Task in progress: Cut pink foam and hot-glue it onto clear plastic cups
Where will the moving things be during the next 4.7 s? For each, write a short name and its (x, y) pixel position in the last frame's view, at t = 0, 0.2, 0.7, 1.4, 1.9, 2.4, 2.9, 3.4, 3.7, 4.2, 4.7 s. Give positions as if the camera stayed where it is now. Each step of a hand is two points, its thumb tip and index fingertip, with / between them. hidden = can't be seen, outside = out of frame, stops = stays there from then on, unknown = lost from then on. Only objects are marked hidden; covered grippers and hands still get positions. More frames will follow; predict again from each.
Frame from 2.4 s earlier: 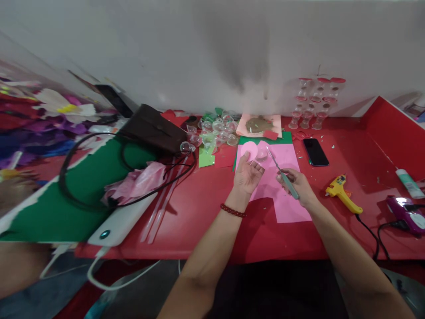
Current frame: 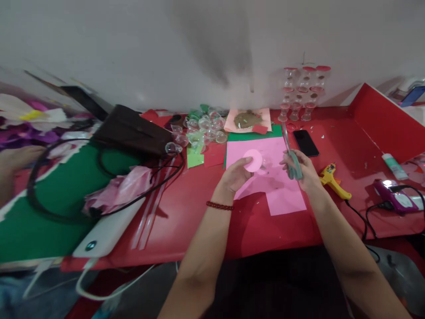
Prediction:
grey-green handled scissors: (291, 155) (287, 160) (291, 159) (281, 163) (274, 168) (275, 166) (276, 166) (276, 167) (276, 168) (275, 168) (278, 165)
clear plastic cup hourglass with pink foam ends: (257, 162) (264, 167) (274, 158) (248, 147) (252, 148) (252, 148) (252, 148) (250, 147) (250, 147) (248, 147) (252, 151)
left hand: (252, 158)/(254, 152) (260, 163)/(264, 153) (257, 155)/(255, 147) (243, 148)/(242, 150) (247, 148)/(247, 148) (247, 148)/(248, 148) (247, 148)/(247, 147) (245, 147)/(244, 146) (245, 148)/(243, 145) (238, 145)/(239, 146) (245, 151)/(243, 145)
right hand: (280, 158)/(285, 154) (274, 168)/(281, 159) (279, 162)/(288, 156) (271, 164)/(274, 165) (266, 168)/(269, 169) (267, 167)/(270, 167) (267, 168)/(272, 168) (266, 171)/(271, 170) (265, 172)/(272, 170) (265, 174)/(273, 171) (270, 168)/(275, 168)

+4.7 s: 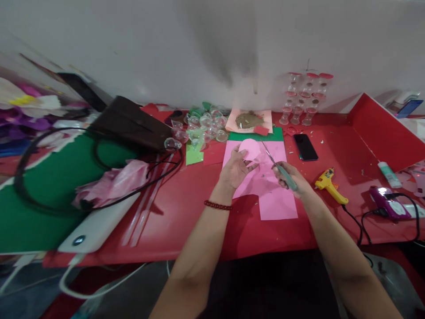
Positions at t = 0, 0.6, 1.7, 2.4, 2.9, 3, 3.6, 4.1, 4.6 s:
grey-green handled scissors: (278, 167) (278, 167) (277, 171) (284, 162) (293, 160) (287, 160) (276, 166) stops
clear plastic cup hourglass with pink foam ends: (253, 152) (253, 153) (251, 153) (262, 170) (268, 166) (262, 159) (253, 154) stops
left hand: (247, 151)/(245, 145) (248, 153)/(243, 143) (243, 150)/(239, 142) (259, 166)/(258, 143) (264, 162)/(265, 154) (257, 156)/(259, 153) (248, 150)/(250, 148) (248, 150)/(249, 148) (245, 149)/(247, 146)
right hand: (270, 170)/(275, 170) (271, 170)/(274, 170) (267, 176)/(273, 173) (273, 169)/(279, 161) (280, 161)/(287, 158) (279, 160)/(283, 159) (268, 170)/(270, 169) (268, 171)/(271, 168) (267, 174)/(271, 170)

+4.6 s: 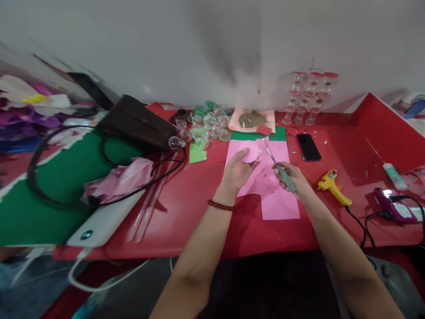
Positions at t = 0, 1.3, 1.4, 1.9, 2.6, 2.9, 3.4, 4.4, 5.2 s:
clear plastic cup hourglass with pink foam ends: (255, 153) (247, 151) (246, 150) (256, 155) (252, 156) (250, 155) (248, 154) (257, 157) (254, 159)
left hand: (248, 148)/(250, 145) (242, 147)/(242, 149) (242, 146)/(243, 148) (252, 152)/(252, 148) (249, 153)/(250, 143) (247, 153)/(248, 144) (244, 151)/(246, 140) (253, 151)/(254, 150) (251, 155)/(252, 144)
right hand: (270, 173)/(274, 169) (267, 176)/(271, 173) (267, 176)/(272, 172) (273, 170)/(275, 169) (272, 172)/(273, 171) (270, 175)/(272, 172) (269, 176)/(271, 173) (277, 177)/(276, 174) (282, 176)/(282, 169)

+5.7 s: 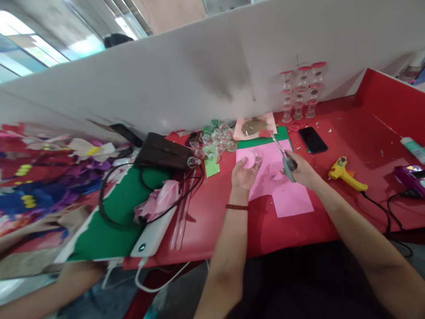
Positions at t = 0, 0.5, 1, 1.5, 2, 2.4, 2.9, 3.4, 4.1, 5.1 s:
grey-green handled scissors: (286, 159) (279, 163) stops
left hand: (247, 157)/(247, 152) (249, 160)/(256, 153) (249, 160)/(257, 154) (249, 161)/(256, 154) (248, 162)/(253, 153) (248, 162)/(252, 154) (254, 166)/(258, 153) (251, 165)/(256, 149) (247, 163)/(250, 144) (248, 162)/(253, 145)
right hand: (277, 171)/(281, 156) (273, 175)/(279, 160) (272, 176)/(277, 162) (273, 175)/(276, 161) (274, 173)/(275, 164) (277, 172)/(277, 166) (274, 175)/(278, 160) (275, 174)/(278, 162) (276, 174)/(278, 168) (275, 177)/(278, 163)

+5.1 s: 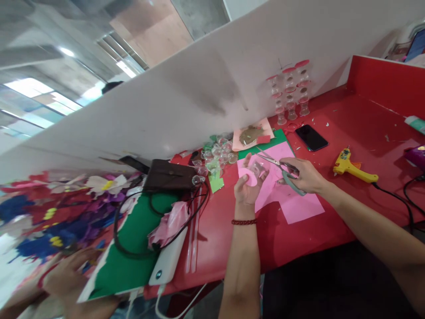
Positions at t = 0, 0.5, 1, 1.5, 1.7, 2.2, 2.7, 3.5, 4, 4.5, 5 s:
right hand: (277, 182)/(279, 166) (277, 182)/(278, 165) (277, 181)/(278, 165) (278, 180)/(279, 167) (278, 180)/(279, 168) (279, 182)/(281, 174) (279, 175)/(287, 174) (278, 180)/(280, 165) (277, 179)/(280, 168) (277, 180)/(287, 177) (278, 180)/(287, 178)

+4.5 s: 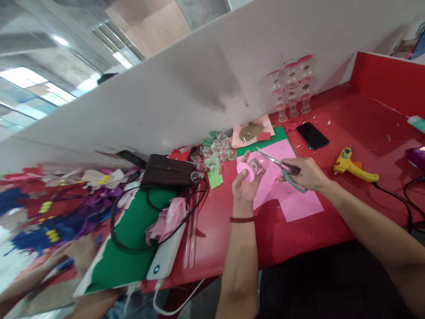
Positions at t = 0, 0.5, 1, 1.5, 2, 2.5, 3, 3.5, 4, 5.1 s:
right hand: (277, 178)/(287, 175) (278, 178)/(288, 176) (278, 177)/(282, 164) (277, 178)/(281, 165) (278, 177)/(281, 167) (278, 177)/(287, 175) (277, 178)/(287, 176) (278, 179)/(280, 167) (278, 179)/(280, 166) (277, 179)/(285, 176)

